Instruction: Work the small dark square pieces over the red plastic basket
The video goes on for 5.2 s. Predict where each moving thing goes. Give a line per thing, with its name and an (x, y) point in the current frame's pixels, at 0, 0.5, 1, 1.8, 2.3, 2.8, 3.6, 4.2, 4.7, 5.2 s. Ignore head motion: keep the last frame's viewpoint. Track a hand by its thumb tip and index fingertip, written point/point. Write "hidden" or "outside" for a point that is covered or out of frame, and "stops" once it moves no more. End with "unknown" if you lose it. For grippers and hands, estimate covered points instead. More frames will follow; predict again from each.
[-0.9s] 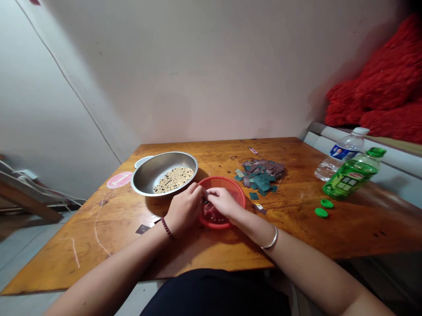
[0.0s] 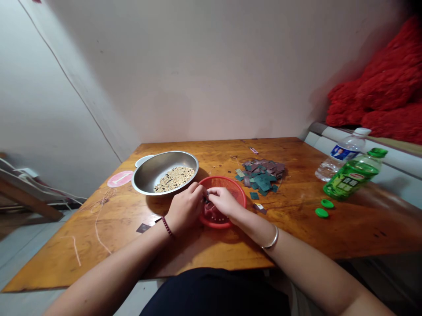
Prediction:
left hand: (202, 196)/(205, 195) (202, 196)/(204, 195) (202, 195)/(203, 195) (203, 196)/(203, 195) (203, 195)/(203, 194) (202, 194)/(203, 195) (205, 194)/(204, 191) (205, 195)/(202, 188) stops
right hand: (207, 197)/(202, 199) (206, 196)/(201, 199) (207, 196)/(202, 197) (207, 195)/(203, 197) (207, 195)/(203, 197) (207, 196)/(202, 197) (207, 193)/(202, 194) (209, 192)/(203, 196) (207, 191)/(202, 194) (208, 187)/(206, 196)

